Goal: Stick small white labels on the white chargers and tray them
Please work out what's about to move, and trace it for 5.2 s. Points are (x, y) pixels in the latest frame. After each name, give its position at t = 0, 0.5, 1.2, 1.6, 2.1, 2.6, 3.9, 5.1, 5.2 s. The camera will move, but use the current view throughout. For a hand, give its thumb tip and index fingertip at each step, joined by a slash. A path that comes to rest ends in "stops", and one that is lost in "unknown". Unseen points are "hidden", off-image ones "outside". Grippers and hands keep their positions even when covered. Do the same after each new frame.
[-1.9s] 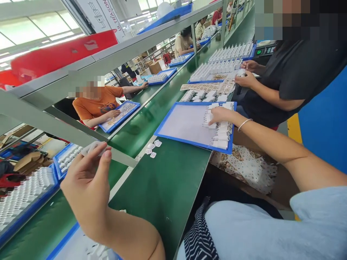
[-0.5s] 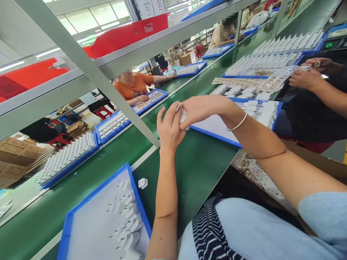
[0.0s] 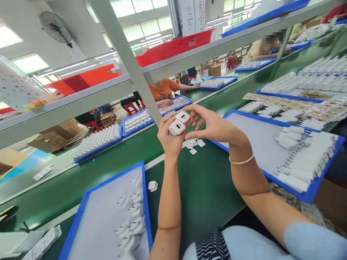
pair of white chargers: (179, 123) (172, 128) (169, 123) (173, 129) (175, 130) (179, 126) (175, 129) (178, 128) (178, 128)
small stack of white labels: (169, 115) (163, 117) (157, 116) (169, 116) (176, 118) (173, 116) (162, 120) (166, 120) (166, 119)
left hand: (187, 123)/(179, 116) (180, 126)/(174, 118) (175, 122)/(166, 115) (187, 130)/(179, 120) (188, 137)/(181, 127) (193, 132)/(183, 122) (176, 126)/(172, 116) (184, 127)/(178, 115) (184, 127)/(178, 115)
right hand: (186, 138)/(181, 114) (178, 134)/(168, 121) (167, 135)/(172, 126) (185, 112)/(185, 110) (180, 117)/(185, 119) (184, 115)/(185, 120) (185, 118)/(192, 127) (185, 117)/(196, 126) (186, 118)/(196, 126)

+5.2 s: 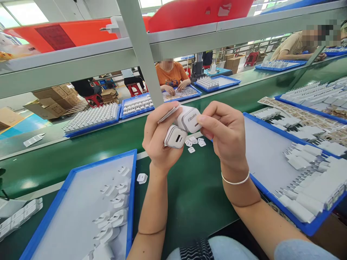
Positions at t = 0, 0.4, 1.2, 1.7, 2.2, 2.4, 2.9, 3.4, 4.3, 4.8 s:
pair of white chargers: (183, 129) (182, 127) (176, 126) (178, 131) (178, 124) (174, 125) (177, 125) (177, 125) (182, 126) (181, 126)
small stack of white labels: (169, 113) (171, 113) (167, 106) (181, 112) (167, 107) (168, 107) (169, 108) (170, 108) (177, 111) (176, 109)
small white printed label: (192, 121) (191, 120) (186, 122) (189, 130) (184, 119) (186, 115) (185, 117) (185, 117) (190, 118) (188, 119)
small white printed label: hidden hidden hidden hidden (193, 116) (179, 124) (175, 129) stops
left hand: (191, 129)/(186, 111) (193, 131)/(186, 111) (197, 140)/(185, 115) (196, 151)/(190, 127) (189, 125)/(184, 112) (186, 124)/(186, 113) (188, 125)/(184, 113) (186, 125)/(186, 114) (188, 125)/(187, 113) (189, 125)/(188, 113)
right hand: (196, 116)/(207, 130) (192, 116)/(209, 131) (200, 105)/(203, 128) (191, 114)/(193, 120) (199, 114)/(202, 124) (183, 126)/(189, 134) (180, 129)/(183, 134) (178, 129)/(184, 136) (179, 129)/(194, 139) (177, 129)/(195, 139)

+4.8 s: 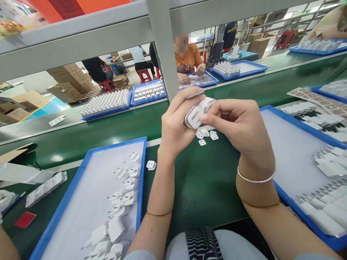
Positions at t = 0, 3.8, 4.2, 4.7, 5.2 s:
pair of white chargers: hidden (326, 146) (264, 117) (212, 114) (208, 127)
small stack of white labels: (195, 93) (218, 166) (209, 121) (203, 92) (205, 97)
left hand: (209, 113)/(209, 99) (220, 187)/(214, 194) (231, 143)/(246, 106) (220, 120)/(220, 100) (219, 138)/(225, 108)
right hand: (196, 117)/(216, 130) (323, 151)/(333, 148) (259, 132)/(272, 119) (219, 143)/(214, 113) (219, 137)/(214, 111)

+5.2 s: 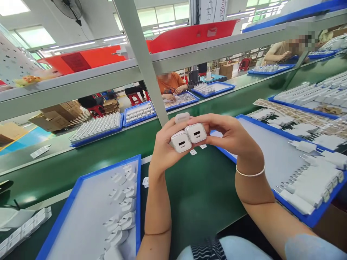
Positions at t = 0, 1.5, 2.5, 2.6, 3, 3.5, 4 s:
small stack of white labels: (183, 117) (190, 119) (176, 116) (177, 116) (179, 117) stops
left hand: (199, 144)/(196, 123) (203, 146)/(200, 130) (192, 133)/(188, 121) (193, 133)/(189, 121) (194, 134)/(191, 122) (193, 135)/(193, 122) (195, 136)/(194, 123)
right hand: (198, 143)/(190, 126) (195, 120)/(195, 117) (195, 126)/(203, 137) (195, 127)/(204, 137) (192, 130)/(206, 139) (192, 133)/(206, 139) (192, 133)/(207, 139)

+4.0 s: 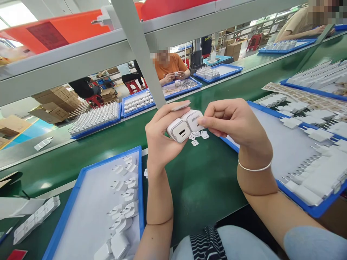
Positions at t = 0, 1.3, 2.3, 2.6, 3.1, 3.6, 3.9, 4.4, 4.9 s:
pair of white chargers: (186, 126) (180, 125) (178, 116) (182, 117) (184, 117) (187, 119) stops
small stack of white labels: (181, 105) hidden (170, 98) (175, 99) (177, 101) (183, 102) stops
small white printed label: (196, 121) hidden (185, 106) (190, 108) (191, 109) (196, 112) stops
left hand: (197, 127)/(197, 111) (175, 138)/(190, 117) (191, 114)/(184, 100) (192, 116)/(189, 104) (192, 117)/(190, 106) (194, 118)/(195, 107) (195, 118)/(197, 107) stops
right hand: (194, 124)/(212, 130) (193, 116)/(194, 119) (193, 120)/(198, 128) (188, 123)/(195, 132) (190, 123)/(196, 131) (192, 125)/(199, 133) (192, 126)/(201, 133) (193, 123)/(204, 130) (192, 120)/(205, 128)

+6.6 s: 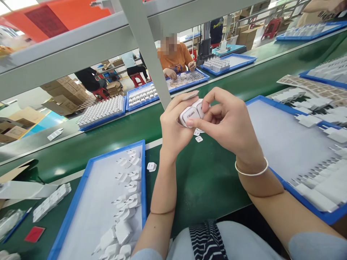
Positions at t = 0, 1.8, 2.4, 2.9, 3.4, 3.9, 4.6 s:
pair of white chargers: (194, 113) (123, 189) (128, 173) (132, 173) (122, 182) (129, 163) (131, 174)
small stack of white labels: (190, 96) hidden hidden hidden hidden hidden (115, 155)
left hand: (196, 112)/(202, 102) (134, 169)/(128, 169) (135, 163)/(131, 163) (138, 164)/(132, 163) (128, 167)/(125, 168) (131, 152)/(126, 154) (126, 157)/(124, 158)
right hand: (187, 123)/(208, 116) (209, 114)/(212, 121) (209, 115)/(212, 120) (210, 109)/(214, 115) (211, 106)/(215, 111) (208, 111)/(211, 116) (204, 114)/(210, 120)

